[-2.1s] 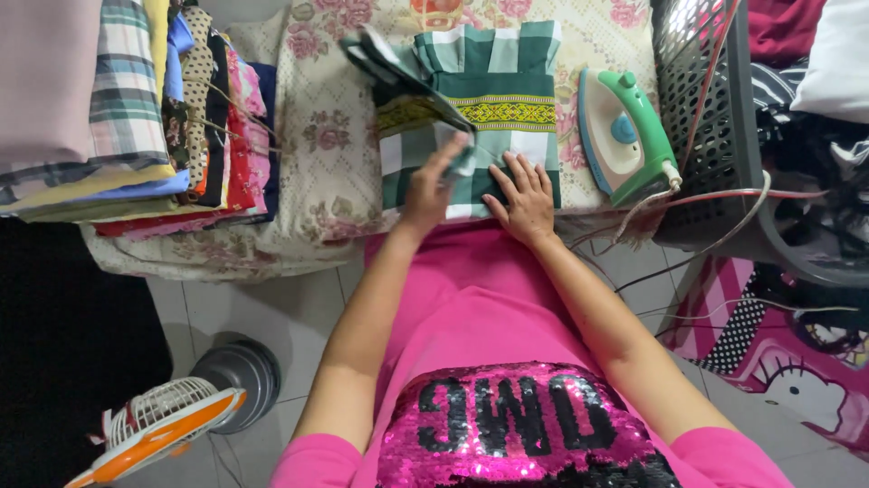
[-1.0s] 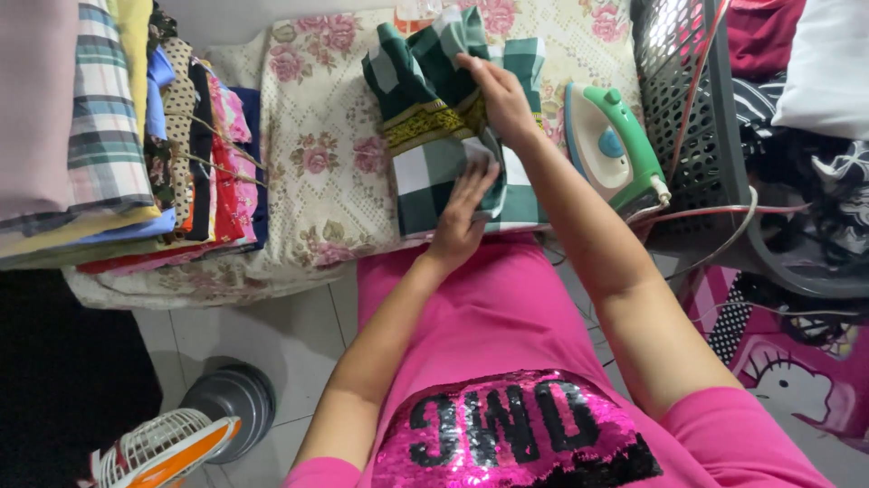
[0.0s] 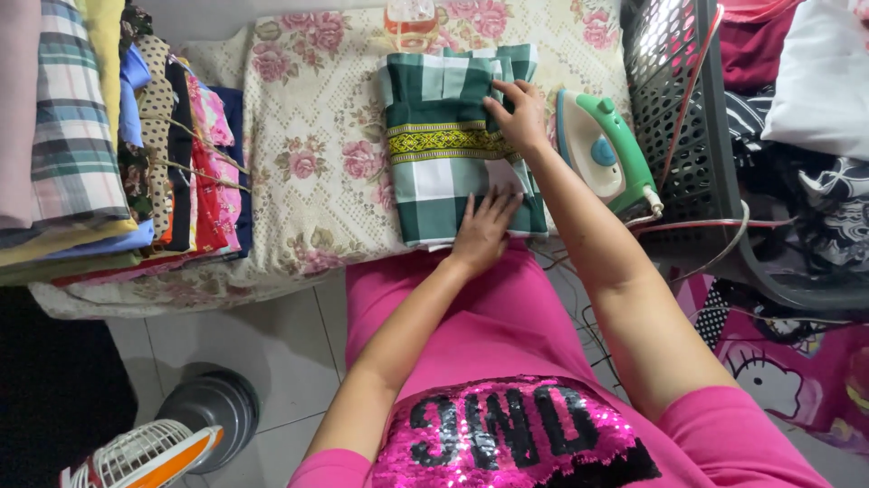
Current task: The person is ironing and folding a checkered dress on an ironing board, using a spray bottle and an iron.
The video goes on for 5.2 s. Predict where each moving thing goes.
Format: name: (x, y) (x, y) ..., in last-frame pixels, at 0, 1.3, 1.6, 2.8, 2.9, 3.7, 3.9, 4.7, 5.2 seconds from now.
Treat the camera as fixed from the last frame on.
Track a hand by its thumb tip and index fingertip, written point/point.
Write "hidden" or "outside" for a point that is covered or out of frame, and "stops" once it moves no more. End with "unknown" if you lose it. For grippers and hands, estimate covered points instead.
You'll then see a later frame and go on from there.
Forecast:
left hand: (504, 236)/(520, 197) (440, 248)/(442, 238) (423, 247)/(422, 245) (459, 235)/(467, 201) (470, 241)/(481, 202) (509, 205)/(523, 184) (407, 146)/(411, 143) (475, 188)/(490, 164) (501, 233)/(505, 206)
right hand: (488, 98)/(494, 80) (542, 211)/(554, 188) (545, 192)/(552, 190) (481, 105)/(497, 98) (471, 97)/(492, 90) (563, 113)/(565, 99) (537, 175)/(536, 161) (507, 117)/(471, 128) (418, 192)/(410, 122)

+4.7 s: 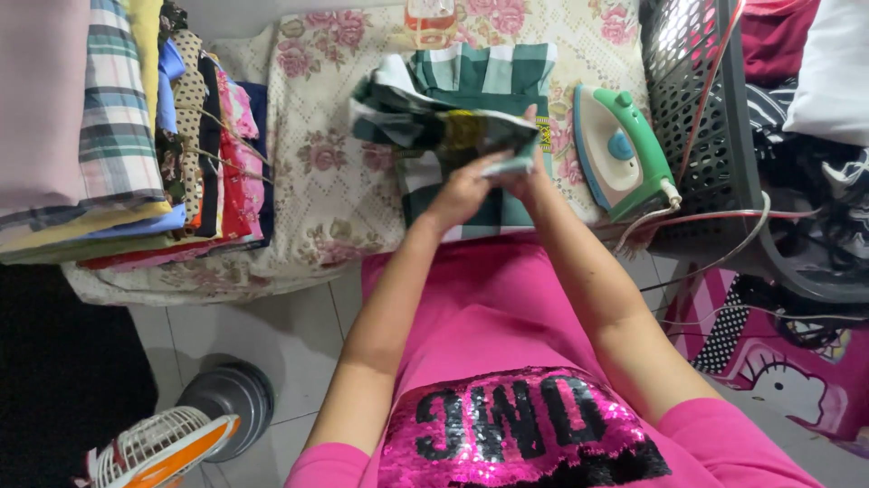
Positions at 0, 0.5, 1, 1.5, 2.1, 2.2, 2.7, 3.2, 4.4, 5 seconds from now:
green checkered dress with yellow band: (464, 133) (473, 132) (478, 134) (483, 133) (477, 135) (477, 135) (482, 126) (481, 132) (473, 136) (462, 132)
left hand: (490, 177)/(505, 154) (516, 224)/(519, 198) (518, 227)/(536, 198) (524, 226)/(539, 196) (481, 237)/(486, 194) (490, 221)/(486, 195) (483, 198)/(479, 162) (449, 225)/(438, 188) (424, 228)/(424, 217) (409, 225)/(415, 221)
right hand: (523, 108)/(487, 120) (434, 182)/(427, 112) (520, 60)/(538, 52) (528, 48)/(537, 25) (616, 105)/(644, 84) (603, 92)/(618, 69) (550, 56)/(557, 56) (547, 193)/(548, 162) (450, 102)/(451, 61) (447, 79)/(448, 42)

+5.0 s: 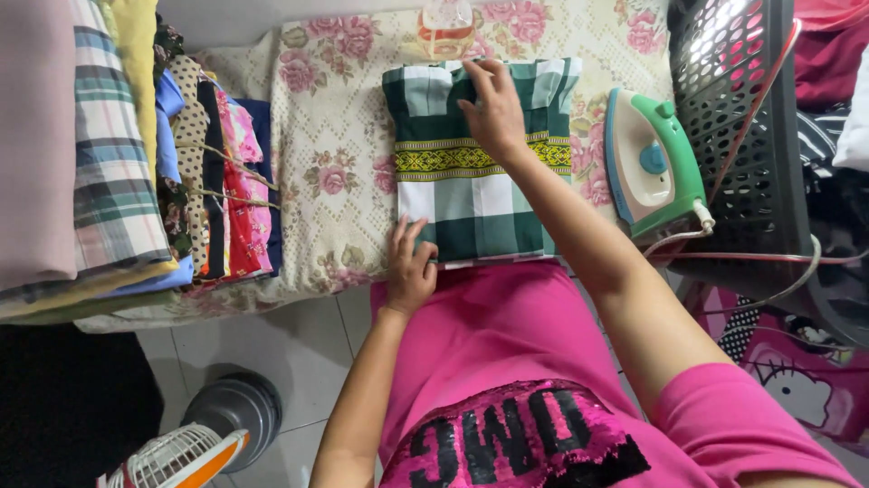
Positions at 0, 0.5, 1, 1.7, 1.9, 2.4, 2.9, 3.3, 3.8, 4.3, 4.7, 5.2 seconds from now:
green checkered dress with yellow band: (482, 159) (480, 158) (494, 166) (491, 165) (491, 165) (491, 165) (491, 165) (491, 165) (491, 165) (492, 166) (486, 165) (504, 165)
green and white iron: (654, 161) (654, 161) (656, 165) (531, 154) (537, 128) (493, 164) (501, 190) (523, 262) (645, 180) (667, 174) (667, 174) (658, 172)
left hand: (427, 258)/(433, 256) (408, 229)/(400, 207) (427, 240)/(415, 211) (457, 221)/(431, 178) (456, 223)/(432, 179) (457, 219)/(407, 172) (429, 212)/(390, 174) (416, 208)/(395, 172) (536, 257)/(534, 212) (523, 219)/(527, 201) (535, 222)/(540, 212) (552, 273)/(556, 225)
right hand: (466, 102)/(468, 65) (542, 191)/(563, 154) (649, 152)/(683, 115) (520, 140)/(552, 124) (526, 101)/(557, 96) (479, 155)/(509, 133) (493, 194)/(505, 159) (519, 266)/(525, 238) (637, 153)/(675, 156) (618, 156)/(624, 148) (530, 127)/(542, 135) (633, 133)/(648, 96)

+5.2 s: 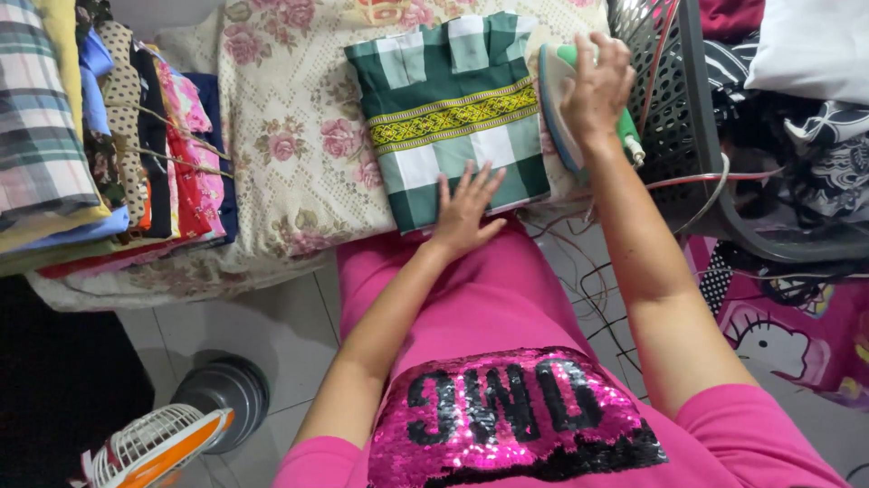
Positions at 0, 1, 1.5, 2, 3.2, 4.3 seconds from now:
green checkered dress with yellow band: (452, 119) (452, 119) (452, 119) (452, 119) (442, 120) (428, 115)
green and white iron: (584, 108) (464, 158) (500, 93) (439, 74) (595, 97) (595, 97)
left hand: (502, 223)/(499, 174) (418, 256)/(421, 247) (448, 246)/(458, 197) (445, 244)/(456, 194) (412, 192)/(419, 177) (345, 32)/(329, 15)
right hand: (569, 78)/(577, 38) (454, 163)/(461, 129) (484, 73)/(510, 65) (419, 70)/(442, 47) (529, 177)/(513, 166) (478, 13)/(489, 0)

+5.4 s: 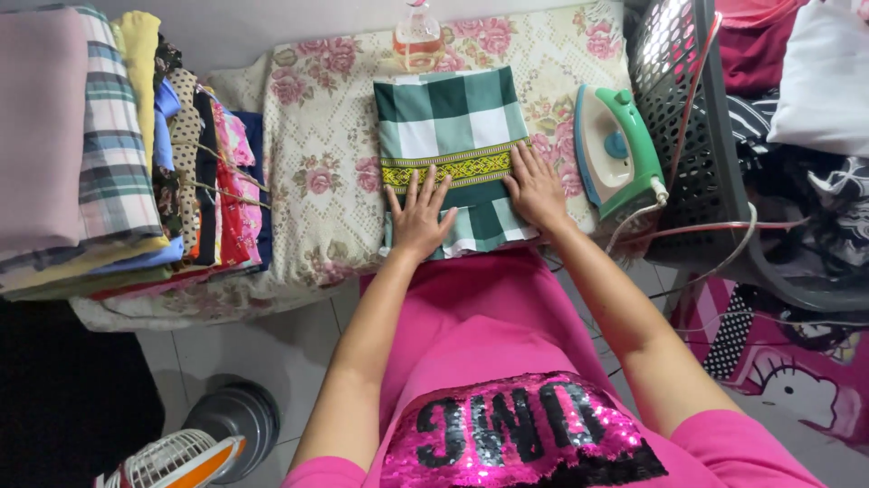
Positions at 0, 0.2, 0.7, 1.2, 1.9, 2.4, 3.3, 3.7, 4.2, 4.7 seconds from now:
green and white iron: (616, 148) (616, 148) (613, 142) (475, 206) (474, 213) (525, 163) (500, 117) (494, 151) (478, 156) (431, 134)
left hand: (455, 210)/(448, 175) (437, 204)/(423, 171) (511, 286)/(510, 246) (408, 266)/(408, 250) (387, 256)/(388, 253) (436, 188)/(432, 159) (416, 131)/(399, 99) (402, 204)/(386, 173) (401, 214)/(380, 183) (399, 216)/(379, 185)
right hand: (503, 178)/(512, 149) (560, 152)/(565, 123) (606, 125)/(637, 117) (467, 207)/(481, 172) (470, 216)/(479, 189) (518, 144)/(526, 108) (492, 94)/(505, 63) (476, 126)/(485, 93) (461, 131)/(468, 100) (417, 121)/(419, 85)

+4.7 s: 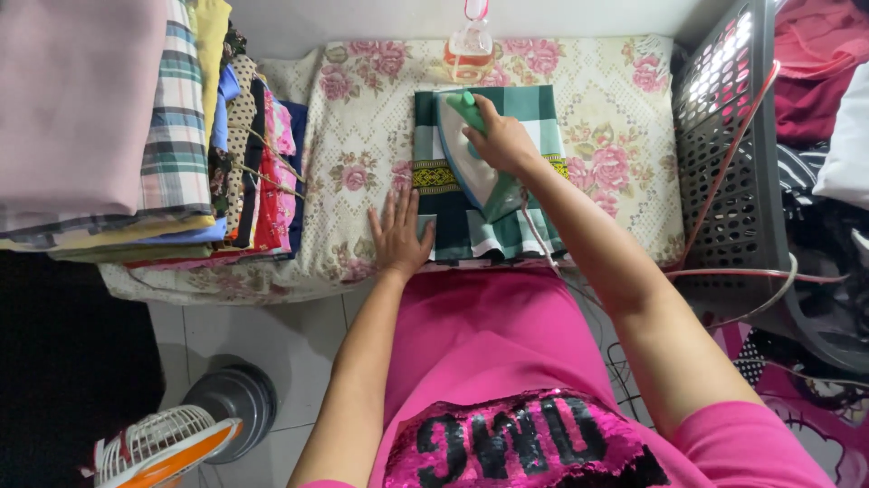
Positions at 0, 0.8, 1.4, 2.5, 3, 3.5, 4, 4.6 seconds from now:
green and white iron: (475, 149) (454, 146) (449, 154) (535, 191) (484, 196) (481, 172) (471, 151) (551, 135)
left hand: (431, 225)/(417, 192) (434, 228)/(417, 193) (433, 226)/(417, 194) (437, 229)/(403, 187) (435, 228)/(402, 188) (435, 227)/(430, 197) (435, 231)/(436, 200) (434, 231)/(436, 200)
right hand: (465, 135)/(471, 101) (438, 126)/(447, 93) (438, 144)/(443, 110) (537, 191)/(515, 161) (489, 192)/(462, 165) (477, 167)/(463, 135) (461, 141)/(448, 108) (549, 117)/(553, 84)

